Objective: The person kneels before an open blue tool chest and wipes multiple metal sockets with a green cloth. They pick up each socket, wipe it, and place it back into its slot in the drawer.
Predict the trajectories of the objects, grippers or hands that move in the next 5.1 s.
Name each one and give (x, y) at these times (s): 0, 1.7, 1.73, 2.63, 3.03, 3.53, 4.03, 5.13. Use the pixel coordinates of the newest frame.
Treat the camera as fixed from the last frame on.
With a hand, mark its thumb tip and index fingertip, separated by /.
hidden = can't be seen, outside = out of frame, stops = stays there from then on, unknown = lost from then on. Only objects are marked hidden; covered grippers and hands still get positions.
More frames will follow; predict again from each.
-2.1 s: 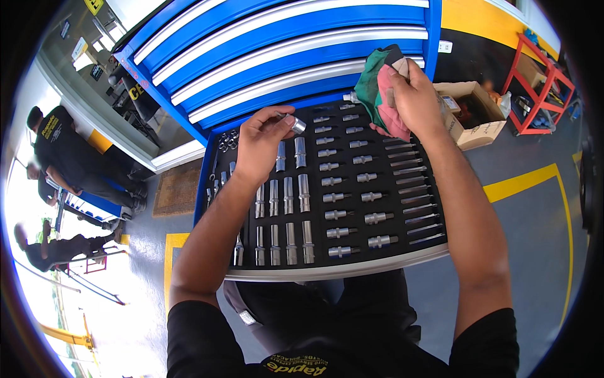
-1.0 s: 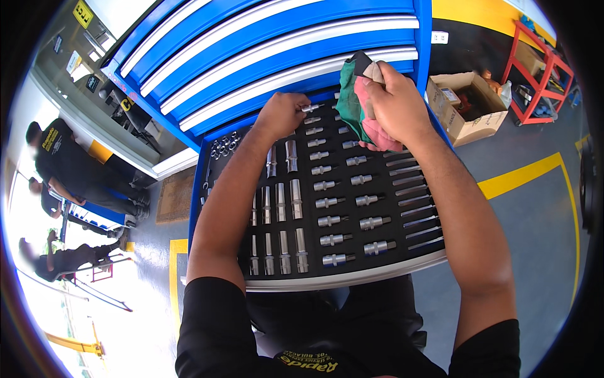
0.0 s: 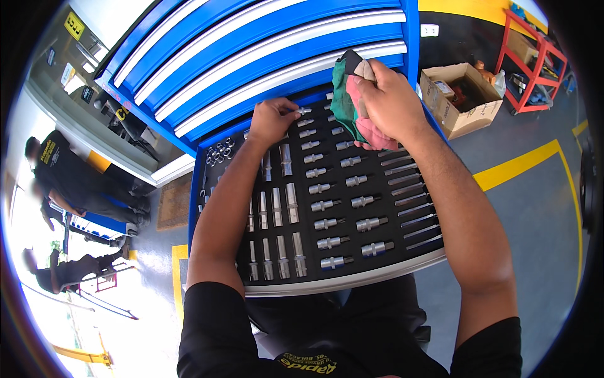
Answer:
green and pink cloth: (357, 101) (365, 101) (366, 101) (347, 103) (361, 108) (334, 126) (323, 134) (307, 140)
short chrome bit socket: (305, 123) (305, 123) (305, 123) (303, 119) (310, 119) (318, 128) (298, 134) hidden
left hand: (298, 116)/(294, 109) (287, 123)/(299, 116) (286, 125)/(296, 120) (296, 115)/(287, 116) (305, 124)/(299, 114) (308, 135)/(303, 119) (273, 120)/(278, 112) (284, 124)/(285, 133)
right hand: (356, 80)/(361, 75) (363, 78)/(373, 77) (364, 78)/(373, 76) (351, 81)/(358, 78) (361, 87)/(367, 80) (347, 96)/(331, 102) (316, 108)/(311, 114) (304, 117)/(297, 114)

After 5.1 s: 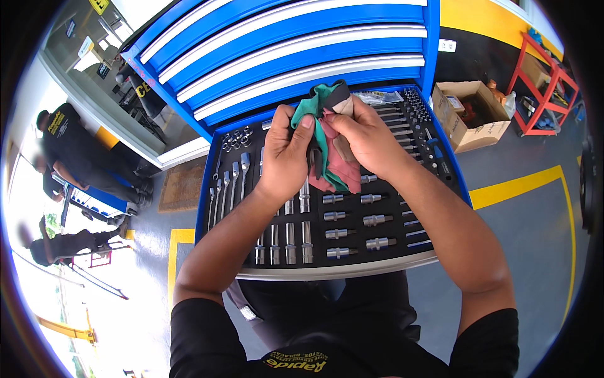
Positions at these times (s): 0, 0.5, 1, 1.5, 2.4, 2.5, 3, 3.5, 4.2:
green and pink cloth: (327, 135) (328, 134) (320, 134) (324, 138) (325, 139) (325, 141) (334, 121) (341, 123) (394, 91)
short chrome bit socket: hidden hidden hidden hidden (313, 132) (314, 132) (328, 120) (325, 129) (318, 121)
left hand: (308, 118)/(307, 126) (313, 134)/(309, 122) (305, 134)/(299, 126) (307, 138)/(301, 126) (304, 134)/(299, 127) (304, 131)/(298, 125) (320, 137)/(290, 108) (324, 140)/(321, 122) (311, 129)/(309, 118)
right hand: (327, 114)/(320, 110) (326, 119)/(319, 110) (319, 132)/(316, 116) (318, 134)/(315, 121) (328, 127)/(319, 117) (326, 127)/(318, 117) (337, 105)/(333, 107) (340, 101)/(336, 103) (394, 77)/(397, 70)

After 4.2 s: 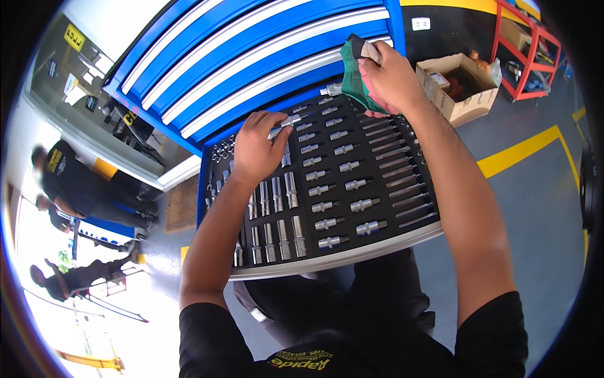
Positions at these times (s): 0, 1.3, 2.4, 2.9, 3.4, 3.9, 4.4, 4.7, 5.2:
green and pink cloth: (361, 77) (346, 114) (342, 120) (345, 118) (348, 116) (369, 125) (360, 128) (356, 130) (349, 132)
short chrome bit socket: (304, 127) (304, 127) (304, 127) (304, 127) (304, 127) (304, 127) (304, 127) (304, 127) (302, 114)
left hand: (287, 129)/(283, 119) (295, 120)/(298, 111) (296, 120)/(308, 114) (290, 121)/(292, 117) (286, 122)/(295, 119) (288, 129)/(291, 129) (293, 125)/(296, 129) (288, 119)/(293, 124) (302, 122)/(291, 120)
right hand: (358, 63)/(361, 56) (342, 97)/(347, 91) (340, 101)/(343, 92) (343, 101)/(347, 92) (346, 98)/(353, 90) (372, 104)/(369, 97) (363, 108)/(360, 100) (352, 111)/(349, 100) (348, 113)/(351, 103)

